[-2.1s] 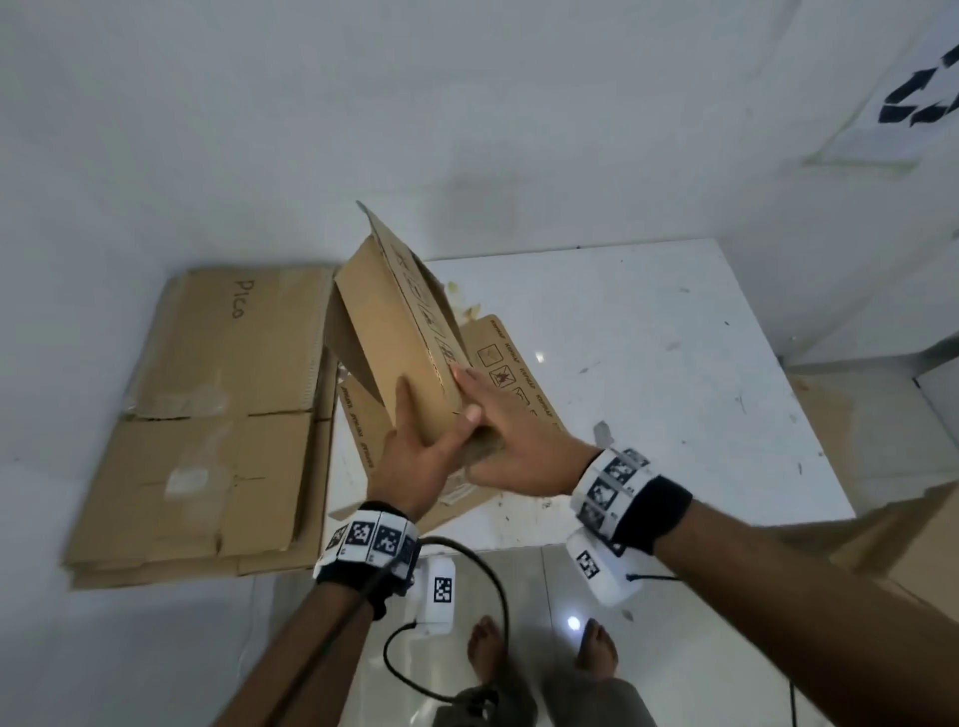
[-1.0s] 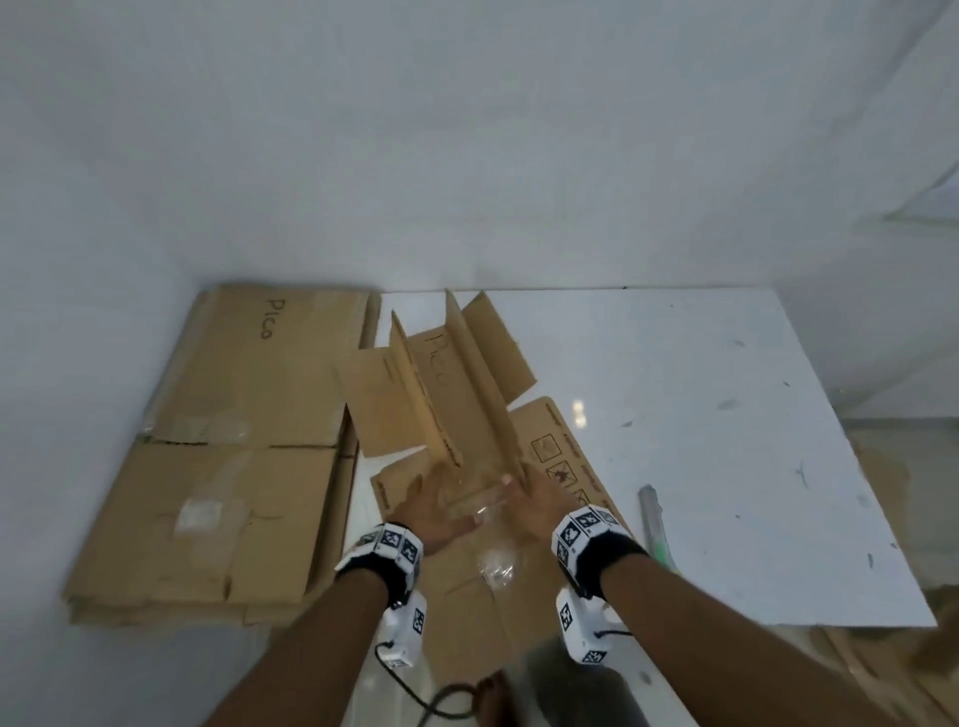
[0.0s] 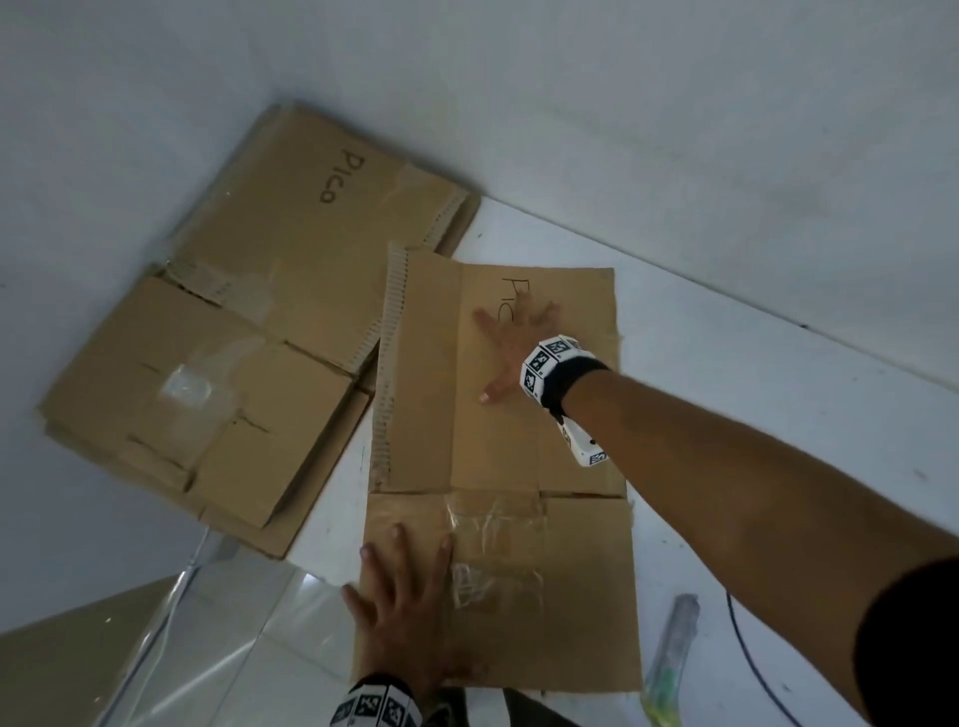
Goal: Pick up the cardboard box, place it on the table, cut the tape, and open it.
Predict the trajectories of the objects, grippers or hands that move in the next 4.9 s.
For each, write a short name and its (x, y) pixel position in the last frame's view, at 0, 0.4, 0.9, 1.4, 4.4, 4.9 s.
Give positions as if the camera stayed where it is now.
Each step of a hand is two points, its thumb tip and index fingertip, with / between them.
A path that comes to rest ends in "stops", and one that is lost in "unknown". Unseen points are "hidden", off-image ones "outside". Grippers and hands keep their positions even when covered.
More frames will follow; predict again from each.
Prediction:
brown cardboard box with black printed symbols: (499, 472) (498, 466) (498, 475) (439, 399) hidden hidden
left hand: (498, 665)/(437, 532) (486, 683)/(444, 561) (407, 585)/(371, 568) (293, 498)/(281, 491) unknown
right hand: (475, 408)/(476, 310) (529, 669)/(540, 532) (563, 598)/(649, 561) (512, 538)/(511, 506) unknown

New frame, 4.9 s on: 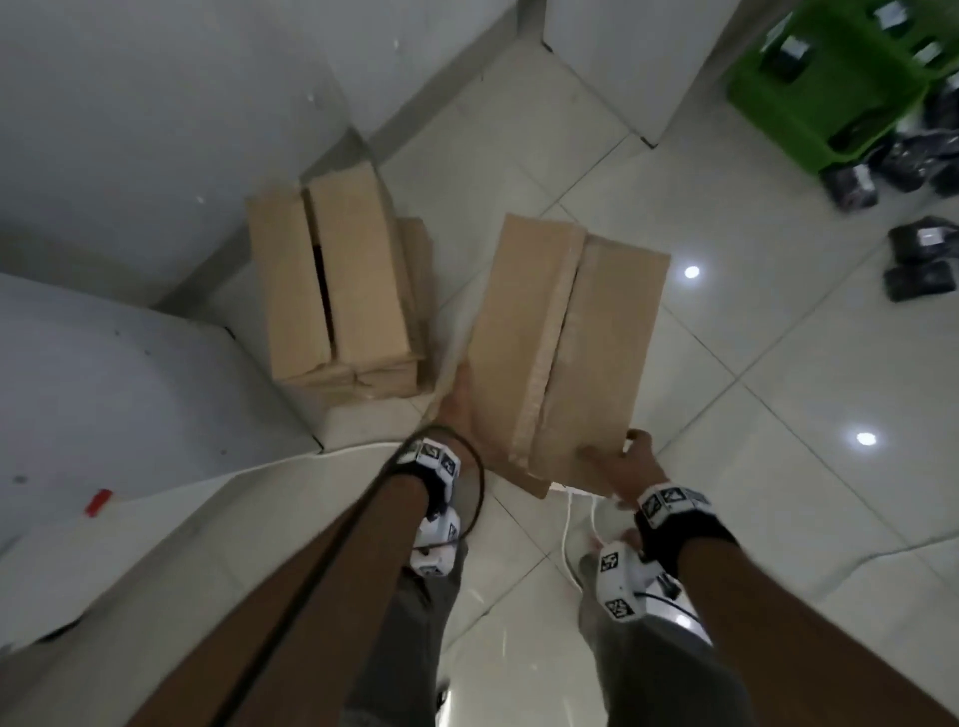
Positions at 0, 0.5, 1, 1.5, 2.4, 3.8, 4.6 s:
taped cardboard box with red and white inside: (566, 352) (538, 339) hidden hidden outside hidden hidden
left hand: (513, 451)/(476, 394) (540, 497)/(311, 312) unknown

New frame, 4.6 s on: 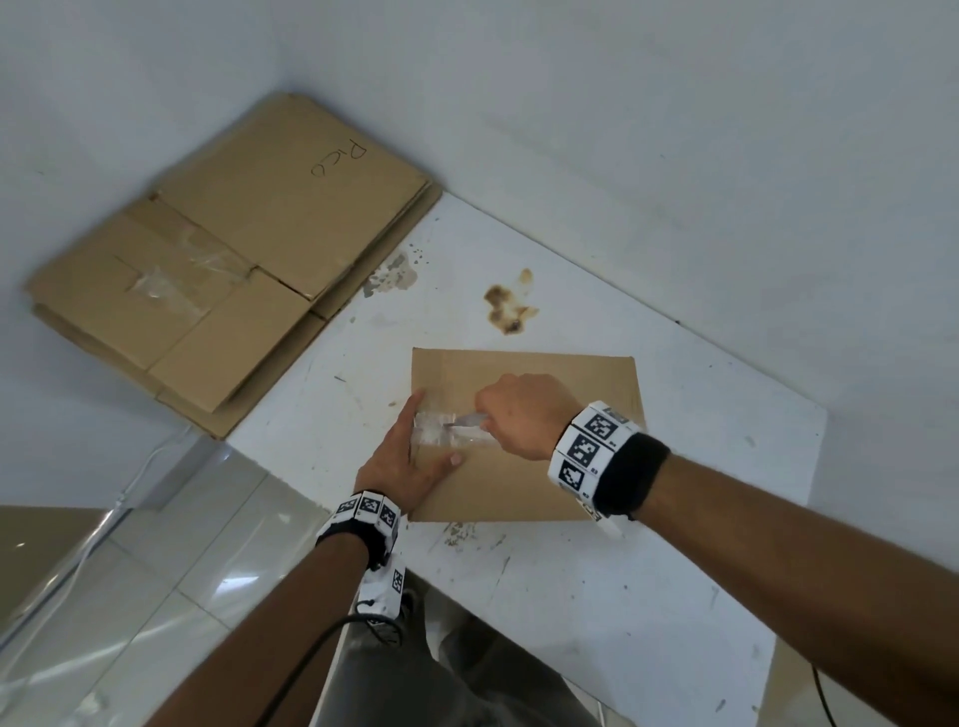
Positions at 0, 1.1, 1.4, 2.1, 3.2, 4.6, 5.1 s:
green and clear utility knife: (470, 421) (463, 416) (461, 427) (505, 434) (591, 454) (680, 466) (712, 456)
left hand: (464, 451)/(422, 385) (441, 438)/(420, 400) (442, 437)/(419, 400) (440, 438)/(424, 401) (506, 460)/(504, 426) (574, 494)/(535, 442) (614, 478)/(579, 460)
right hand: (486, 415)/(496, 417) (470, 411)/(475, 411) (475, 420)/(487, 425) (530, 420)/(530, 425) (624, 450)/(619, 455) (709, 466)/(710, 473) (731, 472)/(723, 462)

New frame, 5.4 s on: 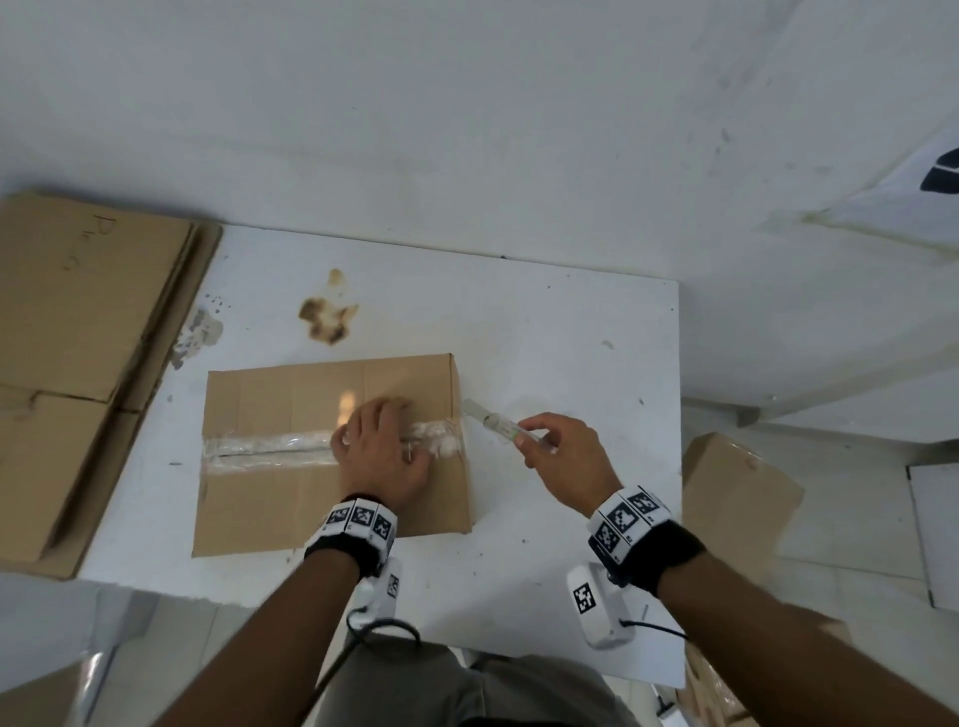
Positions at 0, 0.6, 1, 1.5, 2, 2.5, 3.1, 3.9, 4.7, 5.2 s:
taped cardboard box with red and white inside: (333, 453) (333, 451) (332, 451) (336, 453) (310, 424) (299, 428) (339, 451) (341, 421) (283, 448) (286, 465)
green and clear utility knife: (506, 427) (501, 423) (486, 442) (524, 446) (470, 420) (463, 413) (495, 460) (431, 394) (336, 403) (444, 311)
left hand: (425, 445)/(409, 409) (418, 433)/(409, 409) (413, 430)/(409, 406) (447, 457)/(431, 443) (363, 381)/(359, 380) (349, 385)/(355, 372) (446, 473)/(425, 460) (322, 514)/(276, 445) (244, 487)/(234, 455) (228, 503)/(225, 464)
right hand: (518, 433)/(518, 430) (509, 423)/(509, 422) (493, 437)/(495, 437) (535, 457)/(537, 459) (473, 431)/(492, 422) (471, 423)/(493, 415) (500, 464)/(508, 447) (431, 421)/(431, 419) (333, 405)/(364, 386) (429, 325)/(464, 336)

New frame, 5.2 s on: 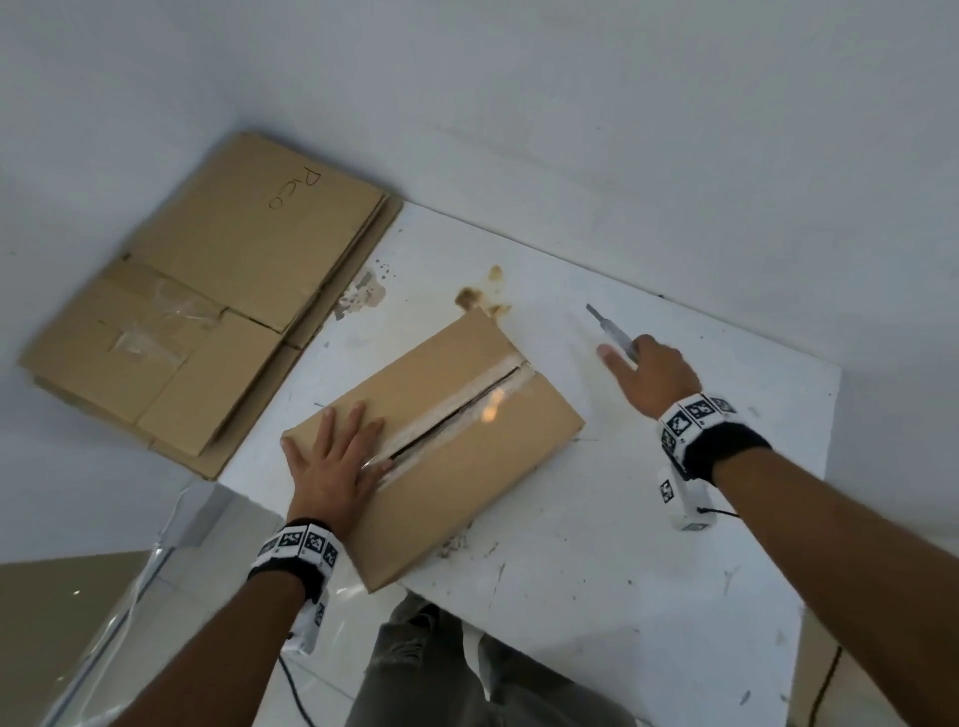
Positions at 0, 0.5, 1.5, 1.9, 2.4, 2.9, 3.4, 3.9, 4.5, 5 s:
taped cardboard box with red and white inside: (435, 438) (376, 443) (383, 446) (388, 447) (384, 443) (386, 450) (392, 478) (388, 418) (437, 336) (326, 306)
green and clear utility knife: (617, 336) (535, 498) (532, 461) (545, 475) (586, 481) (573, 502) (588, 459) (587, 487) stops
left hand: (386, 458)/(378, 420) (426, 446)/(435, 403) (441, 441)/(433, 400) (492, 482)/(475, 452) (490, 429)/(465, 442) (480, 429)/(456, 455) (403, 608)/(414, 603) (406, 493)/(385, 484) (431, 382)/(433, 328) (336, 323)/(339, 270)
right hand: (607, 346)/(631, 365) (524, 472)/(520, 485) (530, 450)/(537, 488) (550, 467)/(561, 502) (577, 492)/(593, 480) (561, 508)/(581, 494) (593, 510)/(589, 450) (527, 518)/(556, 484) (481, 376)/(491, 383) (390, 351)/(401, 371)

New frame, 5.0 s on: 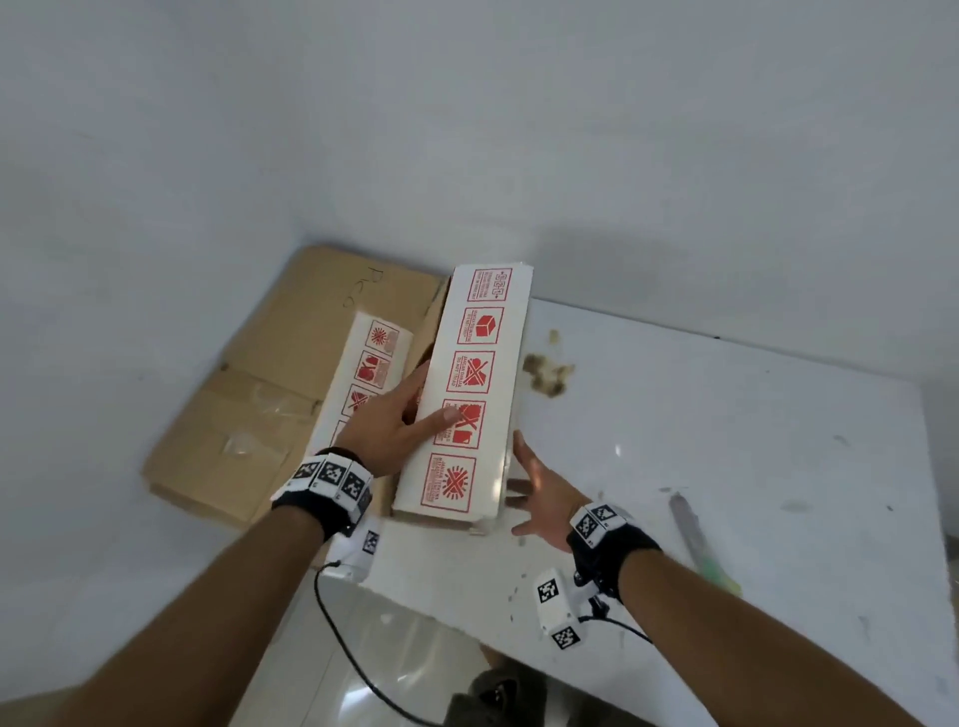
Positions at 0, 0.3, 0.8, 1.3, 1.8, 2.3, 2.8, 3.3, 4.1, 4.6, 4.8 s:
taped cardboard box with red and white inside: (437, 393) (423, 382) (346, 377) (303, 389) (367, 358) (466, 399) (483, 447) (471, 447) (474, 454) (485, 470) (494, 460)
left hand: (457, 408)/(447, 360) (371, 382)/(363, 391) (461, 488)/(381, 378) (331, 473)/(302, 426) (405, 425)/(349, 350) (466, 437)/(432, 376) (451, 481)/(396, 435) (454, 420)/(414, 352) (471, 586)/(425, 506) (428, 556)/(402, 564) (412, 542)/(397, 541)
right hand: (505, 427)/(498, 442) (451, 423)/(489, 438) (426, 395)/(433, 370) (347, 434)/(371, 357) (412, 439)/(448, 407) (498, 403)/(520, 426) (523, 453)/(553, 408) (497, 402)/(502, 337) (514, 563)/(532, 483) (537, 491)/(583, 459) (552, 451)/(586, 452)

